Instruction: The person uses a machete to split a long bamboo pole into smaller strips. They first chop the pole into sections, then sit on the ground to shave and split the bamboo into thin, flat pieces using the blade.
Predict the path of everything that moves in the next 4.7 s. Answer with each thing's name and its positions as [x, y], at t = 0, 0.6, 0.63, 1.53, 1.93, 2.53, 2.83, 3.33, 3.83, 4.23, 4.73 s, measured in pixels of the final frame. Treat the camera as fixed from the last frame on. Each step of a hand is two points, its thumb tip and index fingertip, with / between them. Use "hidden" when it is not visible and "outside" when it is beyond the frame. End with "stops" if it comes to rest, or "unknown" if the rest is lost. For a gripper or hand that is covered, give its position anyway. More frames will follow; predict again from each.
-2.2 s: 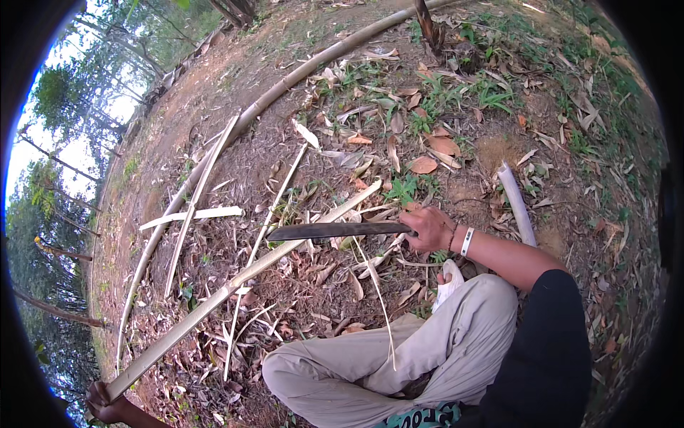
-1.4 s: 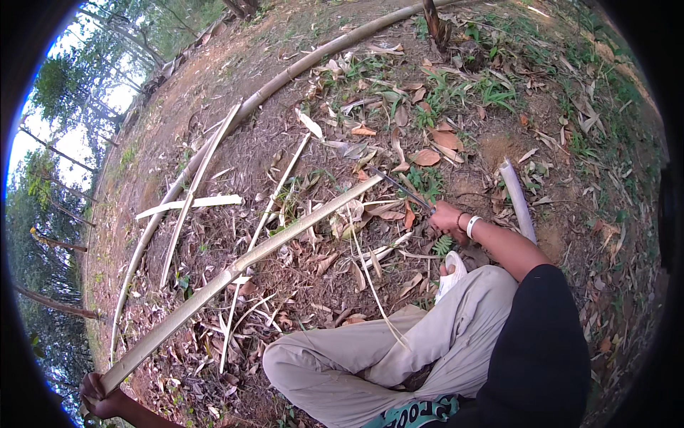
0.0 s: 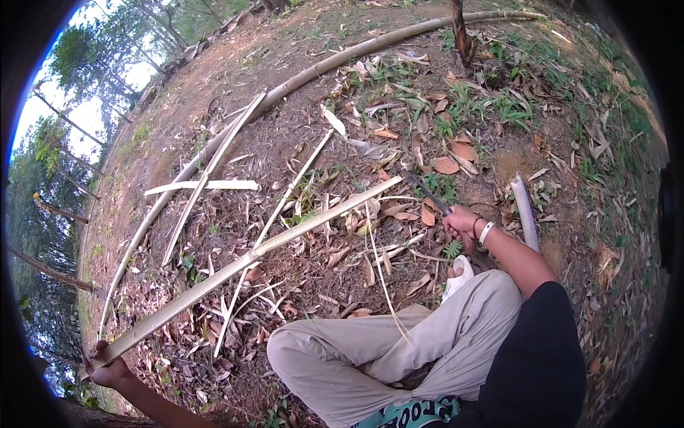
machete with dark blade: [434, 200] [430, 178] [431, 180] [434, 138] [439, 176] [391, 181] [383, 213] [403, 207] [404, 202] stops
long flat split bamboo strip: [259, 251] [301, 217] [315, 218] [373, 216] [393, 188] [378, 205] [381, 204] [398, 201] [399, 198] [396, 206] [394, 209]
left hand: [81, 356]/[87, 357] [286, 276]/[281, 250] [308, 282]/[301, 257] [364, 287]/[374, 289] [375, 260]/[383, 269] [379, 264]/[385, 278] [384, 273]/[390, 272] [312, 404]/[305, 389] outside outside [347, 258]/[366, 267]
right hand: [444, 226]/[447, 226] [426, 201]/[428, 203] [425, 203]/[427, 205] [426, 200]/[432, 198] [430, 208]/[438, 212] [411, 225]/[416, 227] [388, 242]/[398, 251] [397, 238]/[406, 240] [399, 235]/[408, 235] stops

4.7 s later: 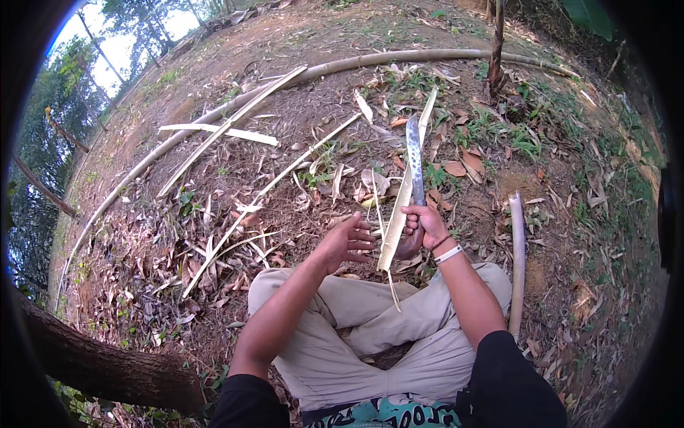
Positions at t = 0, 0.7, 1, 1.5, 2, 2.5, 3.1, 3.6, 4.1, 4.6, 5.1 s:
machete with dark blade: [417, 180] [335, 252] [382, 198] [348, 240] [365, 225] [407, 182] [371, 249] [429, 175] [426, 170] [348, 243] [366, 234]
long flat split bamboo strip: [407, 184] [382, 188] [387, 193] [377, 186] [383, 189] [382, 201] [379, 213] [378, 227] [386, 193] [391, 194] [382, 195]
left hand: [356, 214]/[369, 230] [374, 271]/[369, 275] [384, 282]/[372, 277] [373, 272]/[359, 268] [361, 267]/[356, 283] [348, 292]/[342, 306] [330, 323]/[330, 334] [306, 362]/[307, 361] [339, 280]/[346, 290] [362, 257]/[368, 267] [363, 258]/[369, 270]
right hand: [403, 208]/[409, 210] [388, 265]/[392, 256] [418, 227]/[419, 219] [399, 259]/[404, 252] [418, 234]/[415, 225] [441, 202]/[441, 194] [429, 225]/[427, 217] [452, 204]/[454, 198] [447, 215]/[449, 207] [403, 262]/[403, 251] [412, 256]/[416, 247]

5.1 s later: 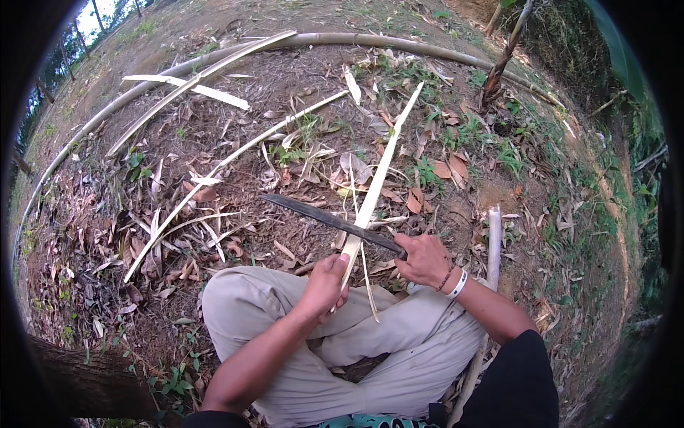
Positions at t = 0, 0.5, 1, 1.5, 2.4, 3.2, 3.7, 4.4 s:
machete with dark blade: [347, 227] [376, 197] [372, 201] [343, 274] [360, 252] [364, 220] [386, 189] [393, 182]
long flat split bamboo strip: [376, 184] [381, 197] [374, 193] [377, 203] [378, 212] [387, 200] [388, 196] [347, 227]
left hand: [345, 256]/[350, 270] [348, 263]/[353, 279] [344, 264]/[347, 282] [340, 274]/[342, 293] [334, 290]/[342, 306] [330, 284]/[332, 297] [328, 284]/[330, 301] [246, 359]/[251, 373]
right hand: [399, 257]/[403, 248] [414, 233]/[417, 226] [418, 238]/[420, 232] [408, 264]/[412, 257] [411, 269]/[414, 257] [412, 252]/[413, 242] [428, 228]/[430, 220] [420, 219]/[420, 209]

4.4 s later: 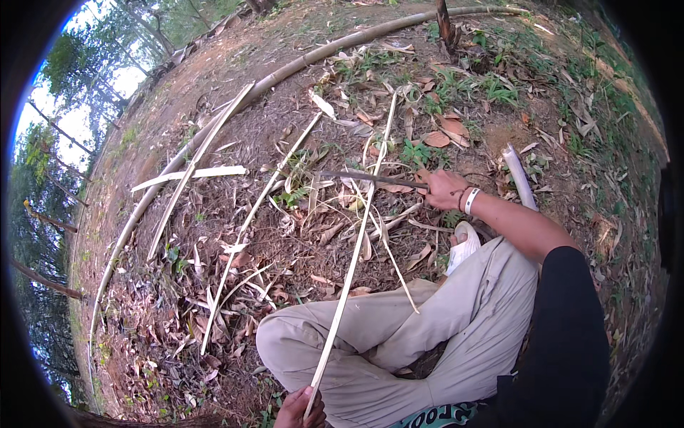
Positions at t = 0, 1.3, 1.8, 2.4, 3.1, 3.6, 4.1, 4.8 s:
machete with dark blade: [387, 180] [337, 350] [334, 307] [348, 286] [363, 270] [370, 245] [386, 203] [375, 196]
long flat split bamboo strip: [358, 242] [383, 232] [372, 224] [367, 219] [370, 215] [368, 214] [377, 214] [356, 243]
left hand: [308, 386]/[315, 397] [374, 344]/[375, 355] [368, 322]/[370, 333] [364, 313]/[365, 323] [365, 316]/[367, 324] [366, 322]/[367, 329] [369, 325]/[367, 331] [318, 401]/[324, 399]
right hand: [427, 202]/[425, 192] [418, 338]/[413, 325] [409, 305]/[407, 294] [412, 276]/[412, 266] [423, 255]/[419, 247] [432, 242]/[430, 235] [430, 210]/[431, 203] [423, 208]/[422, 200]

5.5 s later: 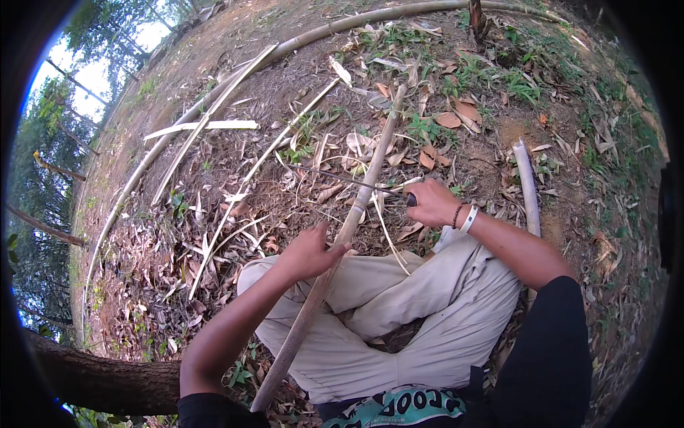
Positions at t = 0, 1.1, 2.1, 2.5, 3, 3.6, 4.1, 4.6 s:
machete with dark blade: [374, 187] [340, 157] [383, 123] [386, 119] [458, 112] [377, 112] [399, 101] [430, 98]
long flat split bamboo strip: [347, 231] [315, 201] [289, 214] [276, 232] [261, 209] [296, 200] [360, 218] [360, 219]
left hand: [340, 247]/[323, 235] [336, 189]/[328, 197] [264, 244]/[252, 252] [234, 286]/[226, 294] [219, 285]/[212, 288] [318, 152]/[330, 168] [341, 250]/[316, 236] [355, 357]/[324, 345]
right hand: [411, 210]/[411, 202] [371, 178]/[389, 185] [400, 156]/[416, 169] [411, 145]/[425, 159] [464, 121]/[465, 145] [405, 142]/[410, 161] [418, 132]/[421, 160] [444, 122]/[438, 152]

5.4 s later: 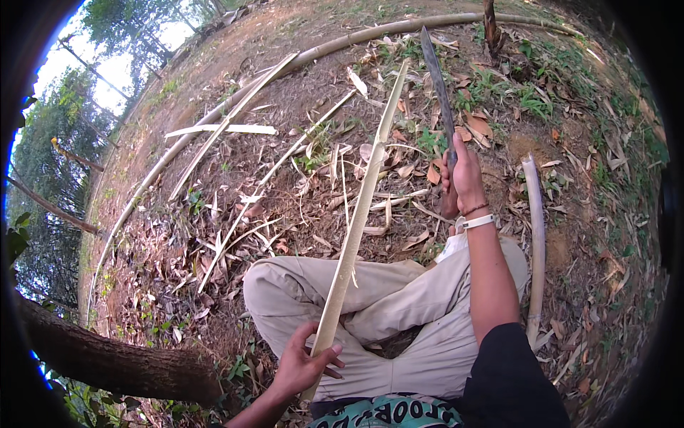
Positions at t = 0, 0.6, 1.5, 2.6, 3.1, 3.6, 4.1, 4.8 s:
machete with dark blade: [446, 111] [356, 191] [367, 193] [385, 174] [372, 193] [382, 207] [418, 155] [390, 156]
long flat split bamboo strip: [358, 223] [363, 159] [372, 175] [359, 201] [362, 209] [366, 220] [375, 214] [389, 182]
left hand: [342, 345]/[333, 333] [344, 225]/[347, 226] [360, 248]/[362, 257] [330, 301]/[329, 312] [321, 325]/[321, 337] [309, 357]/[311, 363] [312, 362]/[314, 367] [355, 293]/[342, 264]
right hand: [460, 133]/[449, 163] [400, 212]/[407, 207] [414, 210]/[418, 204] [430, 193]/[433, 187] [422, 210]/[425, 201] [434, 205]/[435, 196] [448, 187]/[450, 180] [427, 188]/[432, 183]

